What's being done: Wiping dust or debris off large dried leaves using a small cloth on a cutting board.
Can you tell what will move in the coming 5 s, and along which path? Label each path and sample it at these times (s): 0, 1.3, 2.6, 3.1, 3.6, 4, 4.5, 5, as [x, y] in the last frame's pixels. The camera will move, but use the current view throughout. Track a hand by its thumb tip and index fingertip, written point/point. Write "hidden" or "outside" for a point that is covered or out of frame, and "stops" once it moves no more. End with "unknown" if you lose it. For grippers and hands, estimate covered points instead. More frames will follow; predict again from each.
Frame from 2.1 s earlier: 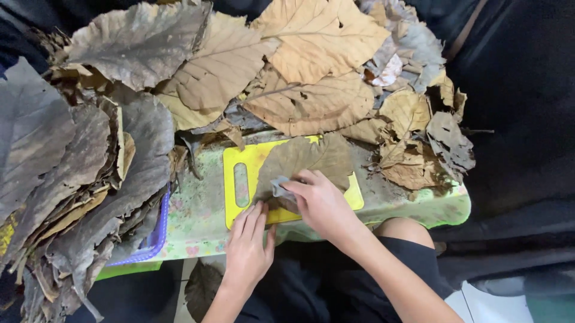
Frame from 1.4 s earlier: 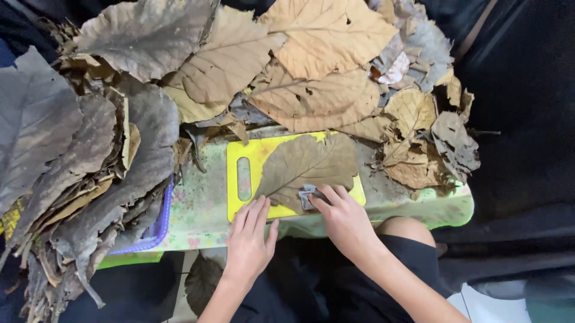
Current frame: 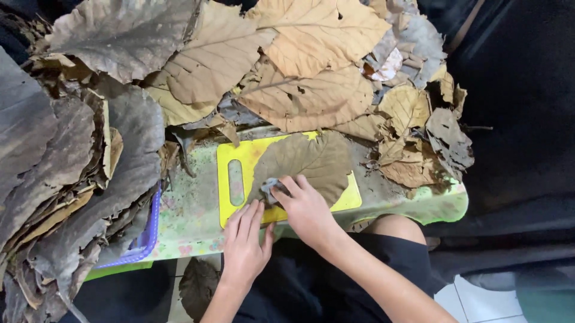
small gray cloth: [270, 189] [325, 183] [294, 188] [329, 151] [299, 178] [328, 148] [312, 157] [305, 185]
olive-brown dried leaf with a dark gray face: [301, 170] [299, 177] [298, 180] [295, 183] [295, 183] [296, 182] [291, 187] [301, 183]
left hand: [271, 226]/[261, 203] [265, 228]/[258, 212] [264, 229]/[257, 214] stops
right hand: [282, 206]/[272, 188] [344, 200]/[329, 182] [306, 202]/[295, 187] [341, 163]/[333, 150] [316, 193]/[297, 178] [340, 160]/[332, 145] [328, 172]/[312, 155] [320, 200]/[307, 184]

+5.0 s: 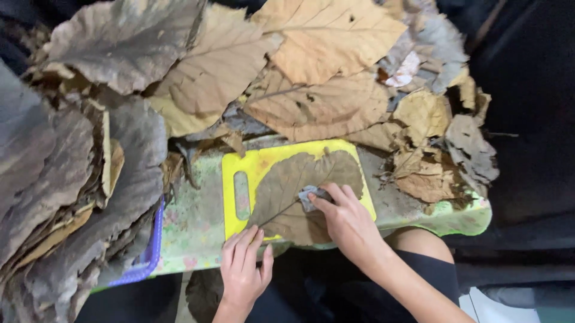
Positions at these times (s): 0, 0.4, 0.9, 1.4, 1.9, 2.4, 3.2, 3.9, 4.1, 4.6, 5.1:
small gray cloth: [310, 197] [333, 168] [305, 180] [245, 219] [248, 194] [259, 187] [267, 191] [270, 215] [276, 194] [273, 172] [283, 180]
olive-brown dried leaf with a dark gray face: [305, 195] [302, 197] [293, 208] [305, 200] [308, 203] [309, 197] [309, 195] [305, 195] [305, 199] [296, 204] [299, 201]
right hand: [326, 214]/[312, 196] [347, 182]/[336, 166] [329, 196]/[304, 177] [264, 239]/[248, 217] [261, 204]/[245, 194] [276, 200]/[261, 185] [284, 204]/[271, 191] [290, 234]/[273, 213] [292, 206]/[278, 192] [284, 180]/[275, 172] [296, 191]/[286, 181]

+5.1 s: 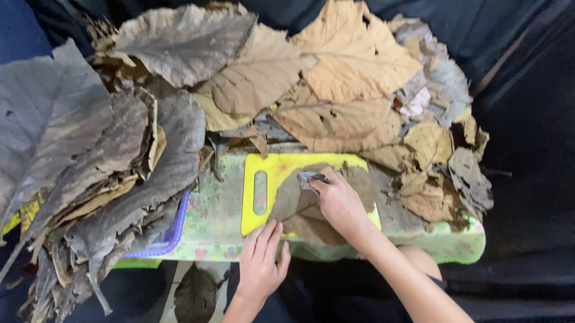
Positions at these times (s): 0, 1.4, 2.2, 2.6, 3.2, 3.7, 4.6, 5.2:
small gray cloth: [308, 180] [311, 191] [331, 171] [335, 195] [349, 171] [345, 178] [370, 170] [353, 180]
olive-brown dried leaf with a dark gray face: [322, 199] [333, 202] [331, 206] [330, 204] [330, 204] [328, 201] [348, 225] [85, 143]
left hand: [285, 244]/[280, 224] [287, 244]/[283, 224] [289, 245]/[285, 226] [288, 246]/[285, 227] [289, 246]/[286, 226] [287, 245]/[285, 227] [270, 259]/[279, 241] outside
right hand: [319, 191]/[310, 181] [321, 211]/[310, 193] [340, 184]/[331, 172] [348, 210]/[338, 196] [362, 185]/[351, 169] [357, 188]/[349, 179] [380, 182]/[373, 168] [366, 190]/[356, 177]

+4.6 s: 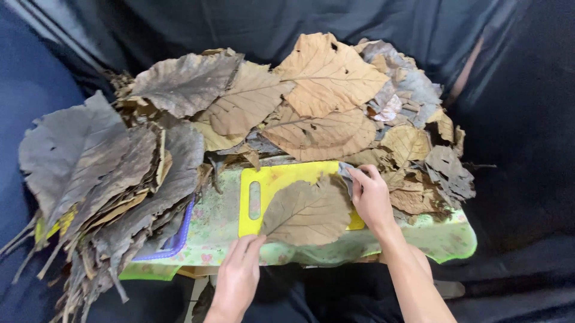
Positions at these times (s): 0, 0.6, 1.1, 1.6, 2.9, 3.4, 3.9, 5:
small gray cloth: [346, 172] [332, 182] [329, 180] [329, 180] [330, 180] [358, 170] [360, 199] [266, 217]
olive-brown dried leaf with a dark gray face: [306, 211] [97, 155] [103, 160] [115, 162] [92, 174] stops
purplish-gray dried leaf: [186, 83] [186, 83] [186, 83] [186, 83] [178, 57] [281, 119] [314, 198] [309, 191]
left hand: [257, 255]/[264, 238] [39, 225]/[35, 214] [99, 152]/[77, 131] [126, 173]/[113, 165] [107, 70]/[107, 60] [211, 151]/[209, 146] [259, 233]/[262, 219] [263, 249]/[260, 225]
right hand: [356, 182]/[349, 170] [345, 191]/[335, 180] [343, 190]/[332, 179] [342, 191]/[330, 178] [341, 191]/[333, 179] [370, 182]/[361, 172] [374, 211]/[361, 199] [277, 232]/[269, 220]

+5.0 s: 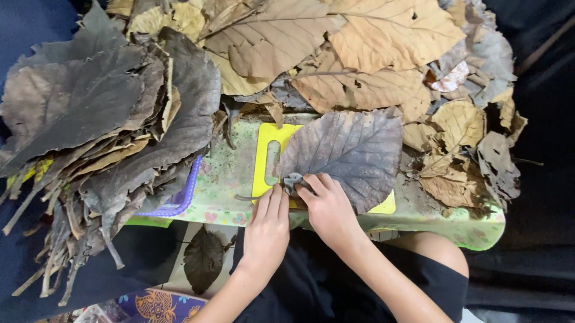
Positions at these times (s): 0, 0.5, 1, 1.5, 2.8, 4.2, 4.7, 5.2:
small gray cloth: [293, 182] [313, 180] [303, 180] [330, 199] [303, 174] [338, 187] [317, 184] [358, 200]
purplish-gray dried leaf: [343, 157] [342, 155] [343, 156] [343, 158] [345, 157] [339, 170] [337, 164] [335, 168]
right hand: [304, 201]/[297, 186] [332, 188]/[319, 177] [315, 203]/[306, 181] [348, 215]/[333, 202] [318, 195]/[307, 177] [352, 210]/[340, 186] [326, 209]/[318, 185] [374, 222]/[363, 203]

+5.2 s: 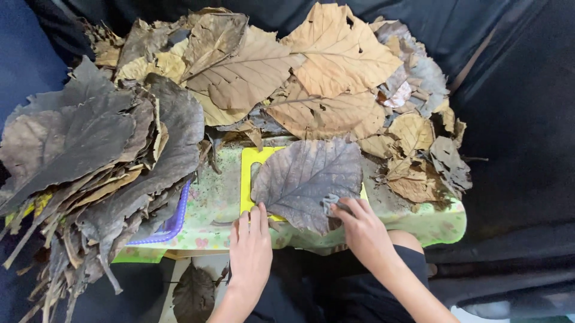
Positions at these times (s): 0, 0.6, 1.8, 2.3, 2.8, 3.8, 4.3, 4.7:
small gray cloth: [331, 205] [290, 182] [282, 186] [338, 182] [298, 185] [325, 179] [333, 167] [343, 158]
purplish-gray dried leaf: [308, 182] [323, 167] [309, 173] [307, 178] [309, 182] [311, 187] [311, 186] [312, 190]
left hand: [260, 234]/[257, 203] [273, 225]/[268, 196] [264, 235]/[261, 204] [263, 237]/[262, 205] [263, 238]/[259, 209] [266, 243]/[263, 213] stops
right hand: [347, 222]/[334, 206] [308, 202]/[294, 189] [297, 209]/[284, 186] [350, 203]/[340, 182] [315, 201]/[300, 186] [345, 197]/[329, 176] [346, 183]/[338, 168] [355, 173]/[348, 159]

